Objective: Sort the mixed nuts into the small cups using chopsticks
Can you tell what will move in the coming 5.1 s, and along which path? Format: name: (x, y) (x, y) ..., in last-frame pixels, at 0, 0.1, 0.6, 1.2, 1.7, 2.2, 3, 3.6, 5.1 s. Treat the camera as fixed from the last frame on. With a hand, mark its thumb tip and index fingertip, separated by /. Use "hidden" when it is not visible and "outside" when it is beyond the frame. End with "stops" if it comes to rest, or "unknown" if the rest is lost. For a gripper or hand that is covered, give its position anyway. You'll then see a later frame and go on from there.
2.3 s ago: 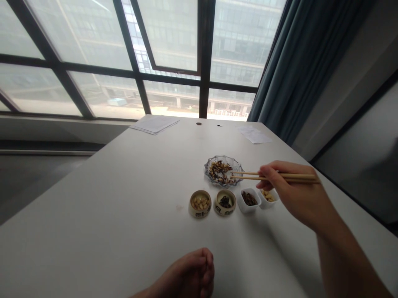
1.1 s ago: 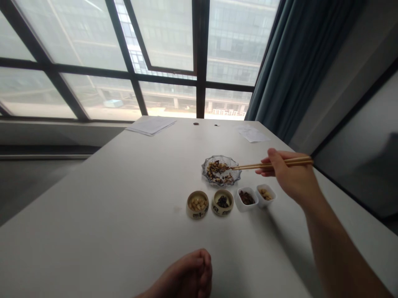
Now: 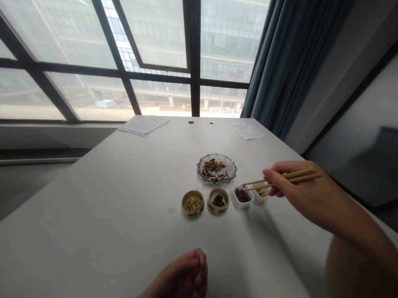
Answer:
pair of wooden chopsticks: (281, 180) (281, 181) (273, 180) (284, 175) (288, 163) (255, 162) (237, 168) (229, 171) hidden
right hand: (262, 172)/(270, 190) (262, 173)/(269, 190) (256, 171)/(265, 189) (267, 161)/(273, 172) (272, 150)/(272, 161) (242, 158)/(244, 159) (230, 162)/(228, 168) (224, 167)/(222, 174) unknown

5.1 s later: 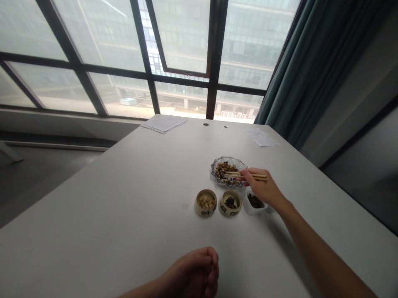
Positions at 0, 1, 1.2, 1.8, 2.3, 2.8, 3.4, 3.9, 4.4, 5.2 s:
pair of wooden chopsticks: hidden (301, 197) (286, 200) (253, 173) (249, 174) (255, 171) (253, 173) (255, 173) (252, 174) (250, 175)

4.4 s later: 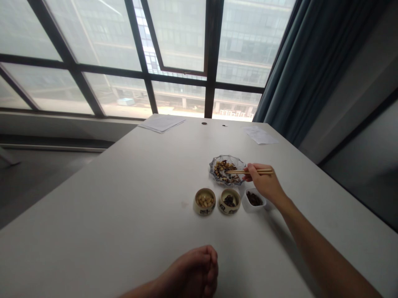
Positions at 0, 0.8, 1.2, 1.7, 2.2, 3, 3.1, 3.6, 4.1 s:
pair of wooden chopsticks: (250, 172) (248, 173) (253, 170) (278, 186) (263, 169) (250, 170) (250, 170) (250, 171) (254, 169)
right hand: (246, 164)/(242, 171) (244, 165)/(241, 173) (248, 159)/(246, 169) (264, 173)/(262, 186) (257, 161)/(253, 169) (246, 164)/(244, 171) (246, 164)/(244, 171) (245, 165)/(244, 174) (251, 159)/(247, 168)

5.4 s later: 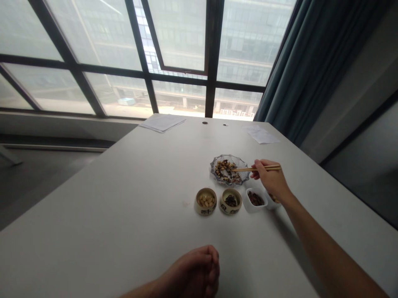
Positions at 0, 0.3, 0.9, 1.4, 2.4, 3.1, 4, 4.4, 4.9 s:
pair of wooden chopsticks: (257, 169) (270, 164) (320, 188) (259, 167) (291, 171) (297, 176) (258, 169) (263, 166) (257, 171)
right hand: (253, 159)/(250, 169) (266, 153)/(262, 163) (296, 178)/(294, 190) (255, 161)/(251, 167) (276, 163)/(272, 169) (281, 165)/(277, 174) (254, 161)/(251, 168) (259, 158)/(255, 165) (253, 161)/(251, 173)

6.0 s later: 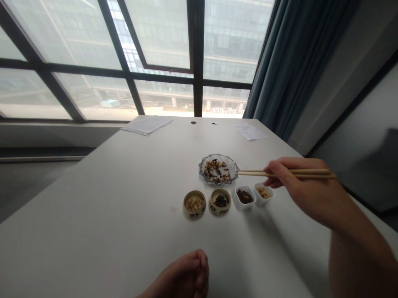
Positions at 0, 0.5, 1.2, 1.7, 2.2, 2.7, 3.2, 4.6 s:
pair of wooden chopsticks: (286, 174) (244, 173) (248, 168) (305, 187) (273, 166) (240, 168) (266, 160) (242, 169)
right hand: (267, 162)/(263, 174) (237, 169)/(237, 179) (241, 158)/(239, 168) (277, 175)/(278, 189) (259, 154)/(256, 164) (235, 159)/(234, 168) (256, 148)/(255, 159) (237, 158)/(235, 167)

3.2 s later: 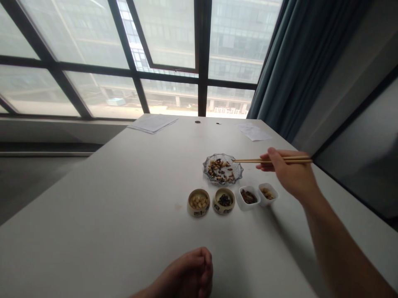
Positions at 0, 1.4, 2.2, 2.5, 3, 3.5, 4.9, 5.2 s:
pair of wooden chopsticks: (272, 161) (247, 169) (246, 169) (247, 168) (271, 165) (288, 173) (245, 153) (241, 157)
left hand: (206, 265)/(205, 270) (205, 264)/(205, 270) (205, 265)/(206, 270) (205, 264)/(206, 268) (211, 270)/(215, 272) (221, 272)/(223, 273) (295, 275)/(312, 265) (289, 276)/(305, 261)
right hand: (263, 148)/(260, 159) (243, 157)/(240, 167) (242, 159)/(241, 168) (244, 158)/(242, 168) (263, 150)/(262, 162) (278, 161)/(271, 171) (240, 147)/(239, 156) (235, 151)/(236, 161)

